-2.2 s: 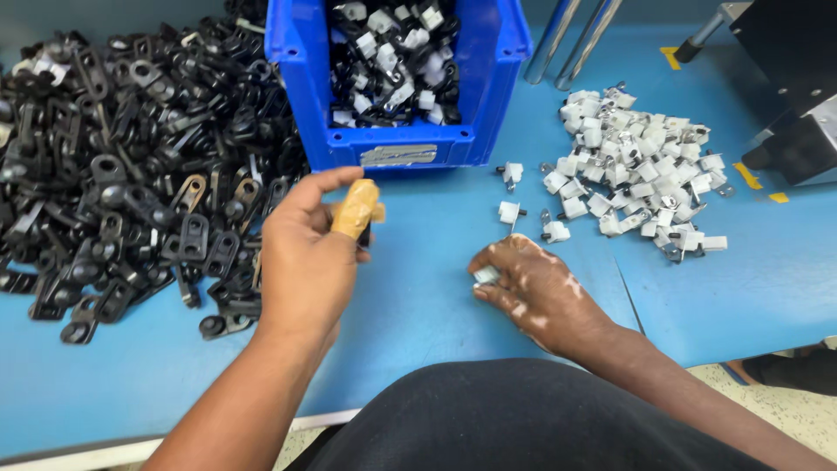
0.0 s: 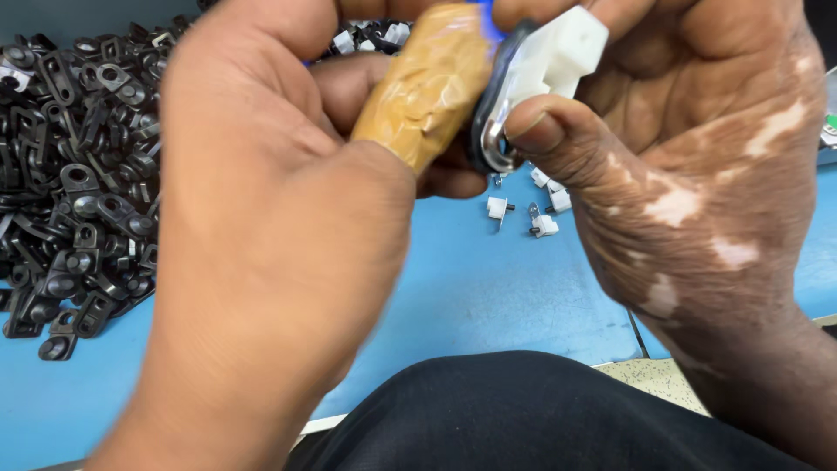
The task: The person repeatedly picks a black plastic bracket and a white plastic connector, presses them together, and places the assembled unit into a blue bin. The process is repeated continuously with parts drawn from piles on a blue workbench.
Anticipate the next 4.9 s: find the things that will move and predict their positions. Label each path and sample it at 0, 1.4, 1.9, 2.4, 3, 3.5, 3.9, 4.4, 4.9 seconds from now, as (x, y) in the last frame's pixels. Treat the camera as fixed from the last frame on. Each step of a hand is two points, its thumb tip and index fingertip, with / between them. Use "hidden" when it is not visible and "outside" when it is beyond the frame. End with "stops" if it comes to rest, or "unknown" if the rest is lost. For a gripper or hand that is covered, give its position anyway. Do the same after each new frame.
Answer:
black plastic bracket: (494, 98) hidden (486, 46) (626, 75) (555, 126) (547, 141) (530, 150) (440, 55) hidden
white plastic connector: (556, 63) (538, 80) (499, 112) (610, 130) (571, 158) (522, 192) (518, 184) (425, 73) hidden
handful of black brackets: hidden hidden hidden hidden hidden hidden hidden (265, 262) (306, 235)
right hand: (523, 122)/(576, 67) (480, 89)/(511, 43) (461, 133)/(531, 70) (557, 180)/(726, 20) (545, 208)/(652, 40) (469, 286)/(585, 90) (473, 264)/(576, 95) (493, 135)/(536, 34) (489, 210)/(522, 152)

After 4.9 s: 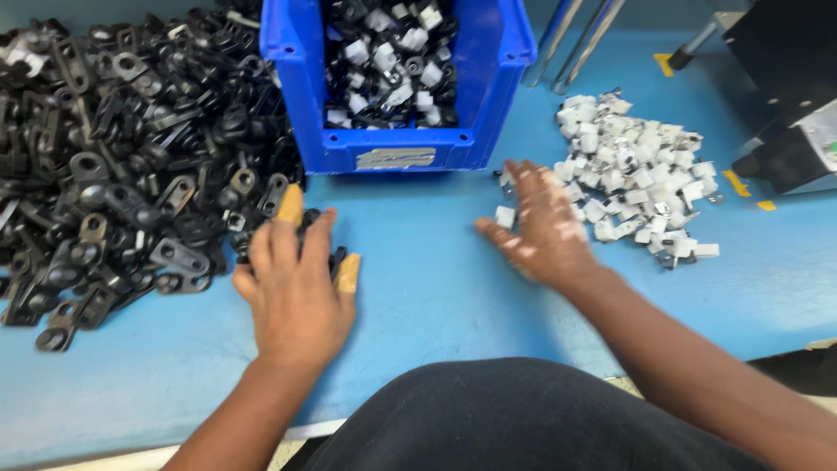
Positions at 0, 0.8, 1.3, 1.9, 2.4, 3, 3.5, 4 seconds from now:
black plastic bracket: hidden hidden hidden (340, 279) (355, 257) (423, 235) (429, 245) (436, 244)
white plastic connector: hidden hidden hidden (455, 249) (459, 237) (472, 218) (494, 223) (482, 209)
handful of white connectors: hidden (539, 211) (514, 236) (502, 258) (522, 266) stops
handful of black brackets: (298, 242) (322, 245) (320, 246) (298, 254) (300, 235) stops
left hand: (349, 266)/(320, 218) (344, 282)/(326, 250) (339, 283)/(333, 249) (327, 317)/(343, 270) (351, 290)/(357, 242) (409, 263)/(422, 225) (404, 238)/(421, 223) (411, 236)/(434, 225)
right hand: (481, 223)/(515, 168) (507, 212)/(532, 191) (463, 213)/(480, 188) (455, 261)/(466, 232) (457, 257)/(448, 219) (451, 231)/(460, 202) (489, 205)/(487, 205) (489, 226)/(484, 198)

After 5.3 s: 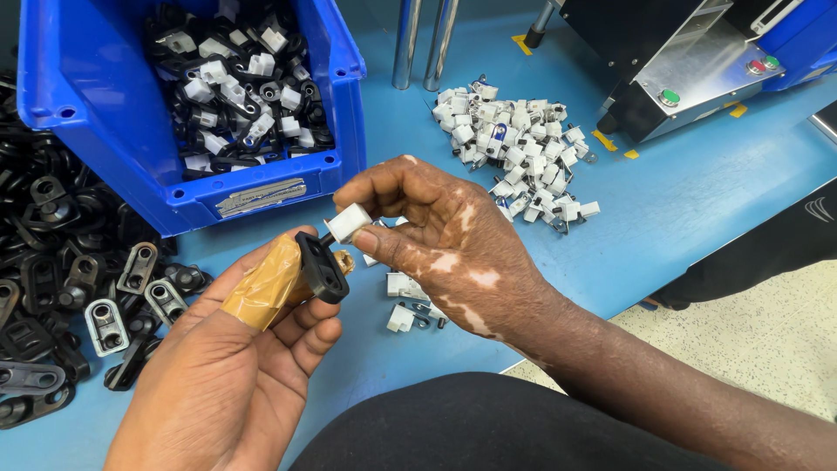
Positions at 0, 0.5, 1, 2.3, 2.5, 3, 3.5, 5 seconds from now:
black plastic bracket: (322, 267) (326, 262) (321, 256) (288, 252) (329, 256) (263, 247) (285, 241) (221, 200)
white plastic connector: (348, 222) (355, 221) (352, 219) (306, 239) (306, 205) (284, 192) (307, 195) (292, 222)
left hand: (278, 259)/(313, 243) (285, 253)/(317, 240) (275, 249)/(312, 241) (236, 245)/(290, 239) (269, 259)/(273, 202) (236, 207)/(247, 174) (265, 271)/(249, 203) (193, 246)/(164, 171)
right hand: (356, 239)/(345, 207) (363, 238)/(355, 212) (363, 237)/(354, 210) (320, 254)/(290, 216) (319, 233)/(302, 183) (271, 249)/(268, 153) (300, 262)/(342, 182) (257, 259)/(285, 206)

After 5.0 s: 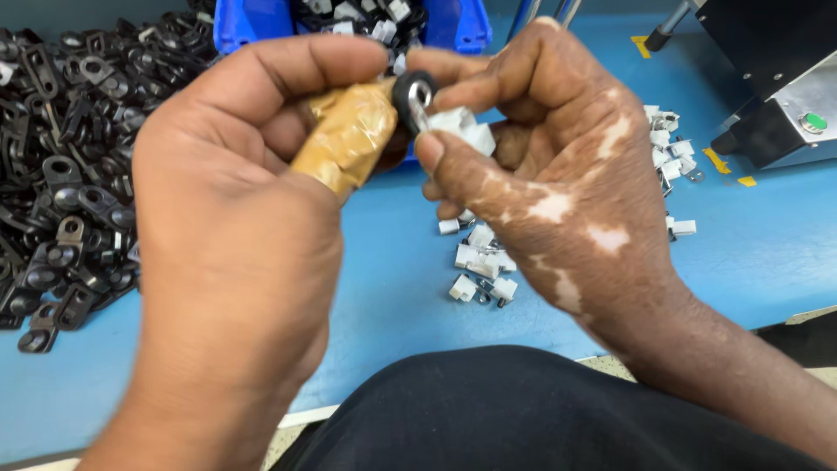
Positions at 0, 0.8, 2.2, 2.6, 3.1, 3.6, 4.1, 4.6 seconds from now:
black plastic bracket: (411, 102) (469, 140) hidden hidden hidden hidden hidden hidden
white plastic connector: (460, 133) (458, 201) hidden hidden hidden hidden hidden hidden
black plastic bracket: hidden hidden (339, 229) (372, 248) (383, 219) (337, 196) (379, 193) (367, 213)
white plastic connector: hidden hidden hidden (447, 206) (420, 156) (366, 196) (372, 147) (395, 166)
left hand: (376, 139)/(370, 71) (423, 157)/(429, 116) (327, 249)/(338, 212) (343, 272)/(369, 214) (345, 204)/(375, 194) (312, 191)/(357, 201) (344, 195)/(335, 131) (350, 180)/(351, 152)
right hand: (428, 158)/(460, 118) (387, 262)/(482, 150) (461, 233)/(461, 205) (431, 228)/(447, 203) (413, 185)/(410, 157) (379, 211)/(360, 169) (365, 177)/(365, 124) (378, 203)/(405, 136)

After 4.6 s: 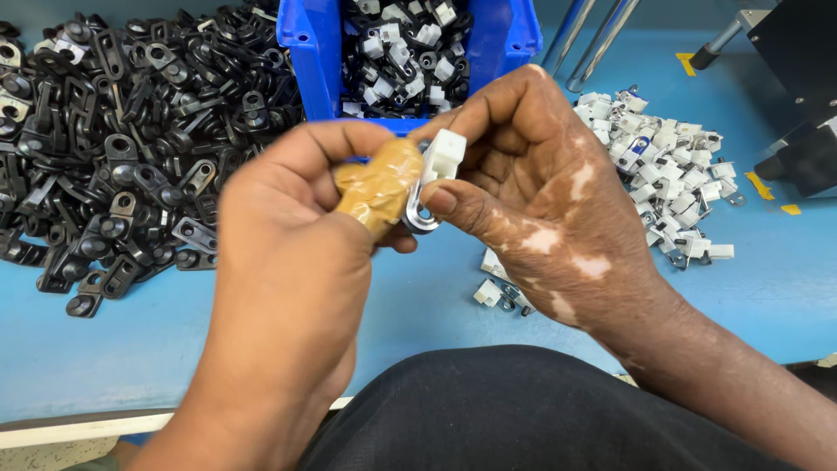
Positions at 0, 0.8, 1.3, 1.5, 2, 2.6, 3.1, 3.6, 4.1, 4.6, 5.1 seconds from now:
black plastic bracket: (412, 203) (464, 143) (464, 155) (466, 148) (472, 130) (480, 106) (493, 114) (480, 124) hidden hidden hidden
white plastic connector: (442, 160) (515, 120) (525, 138) (490, 154) (472, 148) (506, 145) (480, 177) (496, 153) (486, 299) hidden hidden
black plastic bracket: hidden hidden hidden hidden hidden hidden hidden hidden hidden (320, 267) (388, 259)
left hand: (397, 171)/(399, 145) (413, 156)/(411, 126) (417, 150)/(406, 121) (411, 154)/(401, 113) (400, 179)/(381, 120) (445, 112)/(443, 18) (463, 131)/(459, 65) (444, 114)/(464, 69) (404, 285)/(401, 264) (304, 242)/(299, 221) (370, 260)/(379, 248)
right hand: (426, 192)/(454, 132) (477, 169)/(495, 119) (464, 176)/(477, 140) (444, 189)/(459, 148) (444, 179)/(462, 132) (478, 205)/(537, 120) (439, 222)/(515, 112) (460, 219)/(539, 121) (473, 291)/(484, 251) (522, 189)/(535, 164) (493, 236)/(484, 217)

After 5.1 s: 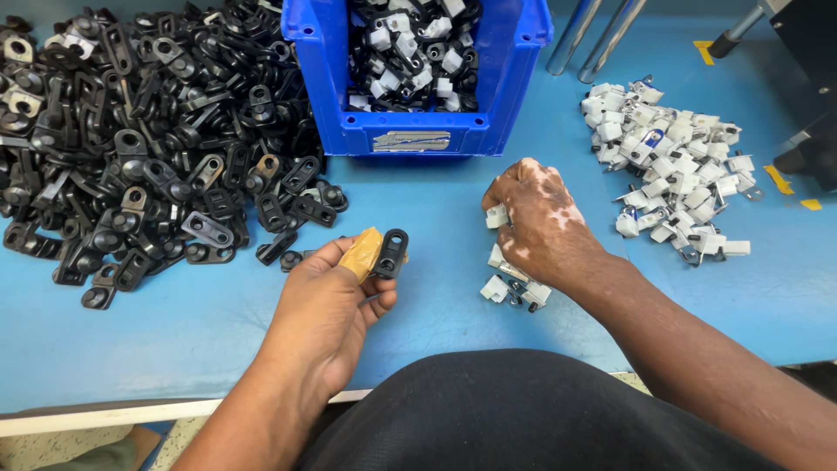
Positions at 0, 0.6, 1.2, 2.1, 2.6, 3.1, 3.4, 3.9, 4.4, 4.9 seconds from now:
black plastic bracket: (390, 254) (403, 224) (436, 202) (446, 194) (430, 192) (468, 125) (463, 134) (443, 143) (425, 152) (466, 144)
white plastic connector: (497, 216) (447, 212) (461, 158) (445, 132) (458, 142) (520, 107) (516, 111) (512, 124) (441, 187) (470, 192)
left hand: (372, 254)/(381, 242) (376, 227)/(392, 215) (388, 171)/(413, 171) (431, 179)/(411, 121) (429, 119)/(423, 88) (418, 144)/(414, 109) (412, 144)/(404, 118) (430, 130)/(402, 72) (417, 133)/(393, 59) (428, 157)/(430, 96)
right hand: (499, 230)/(490, 210) (443, 234)/(433, 211) (466, 183)/(468, 139) (442, 144)/(442, 109) (469, 195)/(500, 128) (476, 152)/(536, 88) (486, 163)/(523, 104) (455, 160)/(485, 105) (415, 211)/(444, 143) (422, 256)/(507, 152)

